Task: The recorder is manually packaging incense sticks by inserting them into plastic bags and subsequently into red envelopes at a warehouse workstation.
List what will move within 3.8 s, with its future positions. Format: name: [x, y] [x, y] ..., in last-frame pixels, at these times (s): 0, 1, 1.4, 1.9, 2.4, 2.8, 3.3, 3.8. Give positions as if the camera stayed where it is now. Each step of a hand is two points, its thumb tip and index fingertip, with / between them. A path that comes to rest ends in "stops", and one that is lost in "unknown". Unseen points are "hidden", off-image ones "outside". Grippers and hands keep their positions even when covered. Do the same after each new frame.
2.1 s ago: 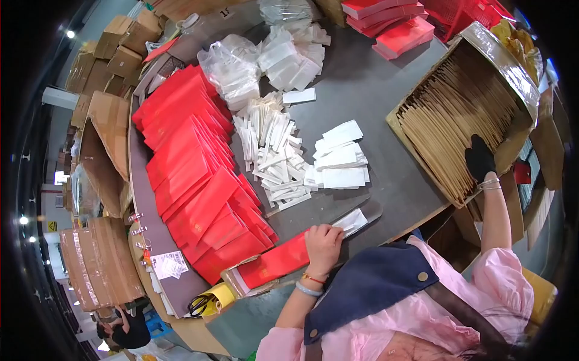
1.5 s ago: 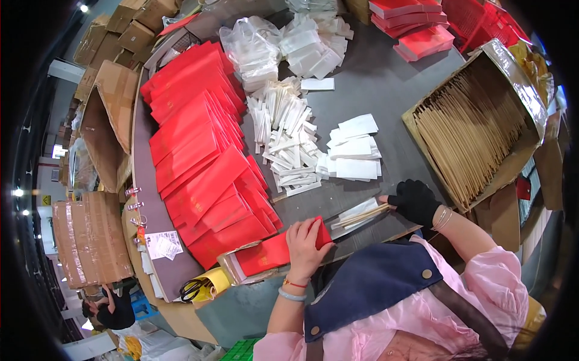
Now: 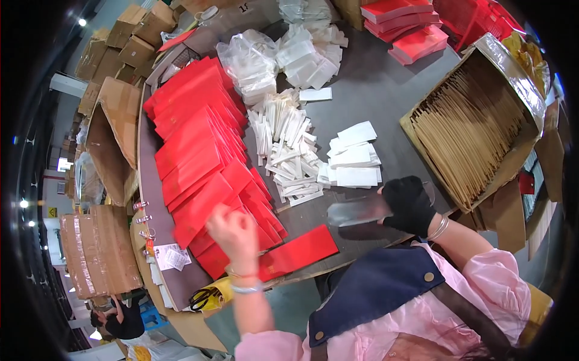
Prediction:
clear plastic scoop: [378, 208] [364, 222] [364, 222] [364, 222] [364, 222] [363, 219] [377, 209] [379, 215]
red envelope: [295, 254] [295, 254] [295, 254] [295, 254] [289, 254] [295, 251] [253, 241] [232, 239]
red envelope: hidden hidden hidden hidden hidden hidden [313, 246] [281, 257]
pair of wooden sticks: hidden hidden hidden [410, 163] [354, 223] hidden hidden hidden
white paper packets: hidden hidden [353, 169] [365, 219] [357, 231] hidden hidden hidden
left hand: [244, 218]/[242, 220] [304, 201]/[302, 199] [342, 183]/[342, 179] [351, 225]/[349, 223] [348, 246]/[338, 222] [349, 239]/[347, 216] [300, 230]/[289, 227] [330, 235]/[312, 228]
right hand: [383, 222]/[382, 195] [461, 156]/[467, 146] [471, 157]/[472, 151] [444, 173]/[442, 163] [377, 217]/[375, 212] [361, 233]/[355, 211] [378, 224]/[380, 194] [349, 248]/[346, 221]

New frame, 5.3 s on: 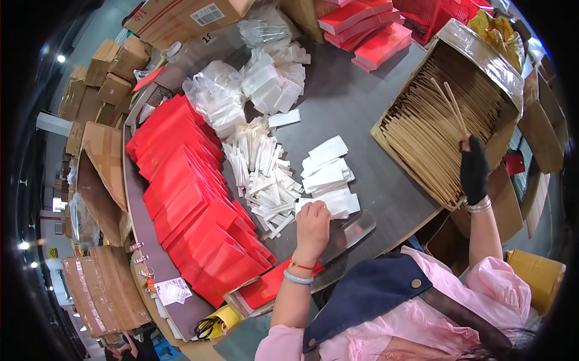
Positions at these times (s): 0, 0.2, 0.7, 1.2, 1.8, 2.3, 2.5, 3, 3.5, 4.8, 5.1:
clear plastic scoop: [351, 235] [351, 235] [351, 235] [351, 235] [351, 235] [351, 235] [351, 235] [366, 219] [355, 226] [348, 238] [348, 238]
red envelope: [271, 283] [271, 283] [271, 283] [272, 282] [275, 286] [275, 280] [274, 283] [278, 277] [199, 254] hidden hidden
pair of wooden sticks: [453, 109] [417, 157] [345, 224] [351, 234] [342, 174] [340, 226] [348, 233] hidden hidden hidden hidden
white paper packets: [326, 204] [326, 205] [342, 237] [342, 237] [342, 237] [342, 237] [342, 237] hidden hidden hidden hidden
left hand: [326, 216]/[326, 213] [326, 216]/[326, 214] [330, 251]/[324, 244] [323, 257]/[308, 245] [309, 240]/[306, 238] [326, 263]/[312, 247] [325, 268]/[309, 248] [333, 254]/[328, 235] [241, 250]/[236, 246] [309, 214]/[303, 206] [315, 213]/[308, 200]
right hand: [461, 147]/[462, 139] [410, 182]/[407, 177] [382, 215]/[374, 209] [384, 219]/[378, 214] [365, 206]/[360, 208] [378, 216]/[369, 211] [381, 215]/[371, 212] [342, 253]/[333, 237] [363, 237]/[362, 209] [455, 149]/[457, 139] [457, 146]/[460, 138]

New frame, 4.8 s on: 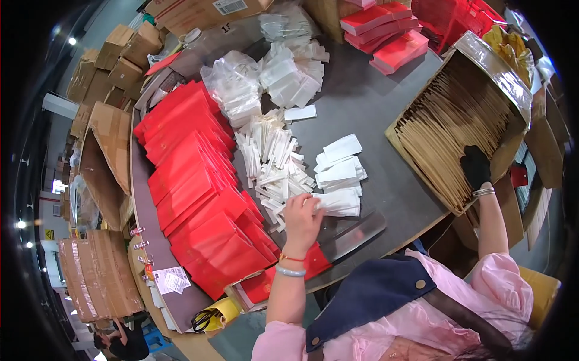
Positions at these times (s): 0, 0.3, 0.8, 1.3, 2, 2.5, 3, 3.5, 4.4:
clear plastic scoop: [355, 236] [355, 236] [355, 236] [355, 236] [369, 210] [365, 232] [355, 240] stops
red envelope: [271, 281] [271, 281] [271, 281] [285, 274] [212, 231] hidden hidden hidden hidden
red envelope: hidden hidden hidden hidden [290, 275] [279, 278] [300, 268] [300, 268] [283, 276]
pair of wooden sticks: hidden hidden [397, 163] [350, 237] hidden hidden hidden hidden hidden
white paper packets: [333, 200] [334, 197] [335, 204] [351, 243] hidden hidden hidden hidden hidden
white paper packets: hidden hidden hidden hidden hidden hidden hidden [335, 197] [352, 246]
left hand: [319, 211]/[314, 202] [324, 210]/[318, 197] [331, 222]/[327, 218] [342, 261]/[328, 238] [254, 242]/[255, 236] [327, 252]/[310, 248] [290, 223]/[286, 221] [323, 206]/[317, 194] [344, 260]/[330, 238]
right hand: [463, 157]/[465, 148] [465, 155]/[468, 147] [429, 176]/[427, 171] [374, 228]/[368, 224] [376, 230]/[377, 202] [373, 245]/[369, 218] [407, 185]/[411, 167] [461, 156]/[463, 147] [369, 235]/[367, 228]

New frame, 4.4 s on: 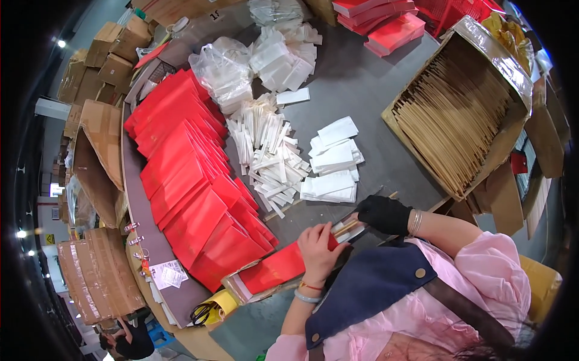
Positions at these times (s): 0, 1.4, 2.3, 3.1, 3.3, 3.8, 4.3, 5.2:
clear plastic scoop: [353, 230] [343, 226] [361, 219] [353, 221] [353, 221] [353, 221] [353, 221] [347, 228]
red envelope: [280, 265] [204, 231] [204, 231] hidden hidden hidden hidden hidden
red envelope: hidden [275, 268] [275, 267] [296, 253] [296, 253] [296, 253] [275, 264] [283, 262]
white paper packets: hidden hidden hidden hidden hidden [329, 182] [348, 223] hidden
left hand: [341, 247]/[326, 225] [320, 240]/[303, 236] [323, 239]/[303, 235] [280, 206]/[278, 207] [287, 193]/[285, 194] [319, 193]/[313, 185] [330, 247]/[318, 229] [334, 249]/[334, 232]
right hand: [367, 221]/[364, 213] [352, 241]/[348, 216] [370, 231]/[366, 206] [463, 142]/[466, 134] [459, 140]/[462, 133] [463, 142]/[467, 135] [388, 205]/[378, 200] [360, 231]/[354, 209]

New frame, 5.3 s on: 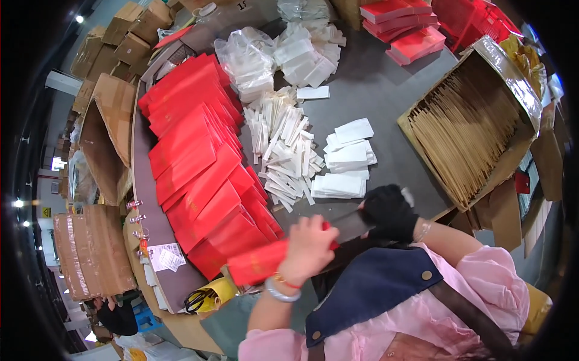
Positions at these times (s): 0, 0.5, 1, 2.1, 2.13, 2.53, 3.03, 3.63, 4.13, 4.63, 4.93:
clear plastic scoop: [357, 221] [370, 212] [349, 226] [366, 217] [366, 217] [366, 217] [366, 217] [366, 217] [372, 203] [371, 213] [377, 214]
red envelope: [273, 257] [208, 219] hidden hidden hidden hidden hidden hidden hidden hidden hidden
red envelope: hidden [277, 258] [307, 246] [307, 246] [307, 246] [307, 246] [307, 246] [284, 257] [240, 247] hidden hidden
red envelope: hidden hidden hidden hidden hidden hidden hidden hidden [309, 247] [277, 258] [279, 257]
pair of wooden sticks: hidden hidden hidden hidden hidden [492, 105] [373, 169] [360, 217] hidden hidden hidden
white paper packets: hidden hidden hidden [338, 177] [338, 178] [331, 182] [360, 217] [358, 223] hidden hidden hidden
left hand: [326, 248]/[327, 234] [328, 235]/[312, 234] [319, 207]/[305, 203] [325, 189]/[325, 178] [325, 190]/[324, 179] [325, 197]/[319, 192] [341, 224]/[337, 215] [340, 242]/[332, 217] [291, 235]/[295, 228] [328, 236]/[313, 234] [328, 235]/[313, 231]
right hand: [371, 228]/[369, 204] [375, 229]/[376, 200] [356, 233]/[353, 205] [470, 154]/[472, 151] [469, 154]/[472, 151] [488, 145]/[489, 137] [404, 183]/[400, 179] [380, 209]/[379, 201] [377, 220]/[380, 193] [375, 230]/[372, 202] [344, 249]/[338, 223]

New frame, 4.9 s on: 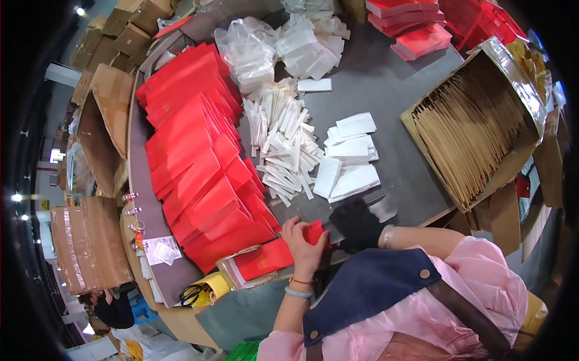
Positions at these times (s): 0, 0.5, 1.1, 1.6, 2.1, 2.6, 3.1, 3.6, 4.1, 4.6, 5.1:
clear plastic scoop: [375, 212] [359, 220] [359, 220] [359, 220] [359, 220] [357, 224] [371, 210] [375, 214] [364, 220] stops
red envelope: [275, 255] [269, 258] [269, 258] [269, 258] [279, 254] [282, 254] [197, 212] hidden hidden hidden hidden
pair of wooden sticks: hidden hidden hidden [434, 148] [349, 222] hidden hidden hidden hidden hidden hidden
white paper packets: [327, 177] [327, 177] [323, 177] [324, 184] [351, 229] hidden hidden hidden hidden hidden hidden
white paper packets: hidden hidden hidden hidden hidden hidden hidden hidden hidden [349, 182] [354, 219]
left hand: [325, 232]/[309, 228] [298, 191]/[291, 194] [319, 195]/[310, 193] [327, 201]/[316, 197] [339, 245]/[327, 219] [337, 243]/[341, 227] [319, 231]/[303, 229] [325, 230]/[309, 225] [300, 192]/[295, 194] [341, 195]/[332, 185] [333, 243]/[322, 222]
right hand: [341, 247]/[335, 221] [465, 153]/[472, 144] [470, 151]/[472, 147] [421, 176]/[418, 169] [380, 211]/[375, 207] [358, 238]/[355, 212] [372, 227]/[373, 199] [340, 247]/[333, 220] [470, 156]/[475, 150] [475, 151]/[478, 143] [393, 211]/[388, 205]

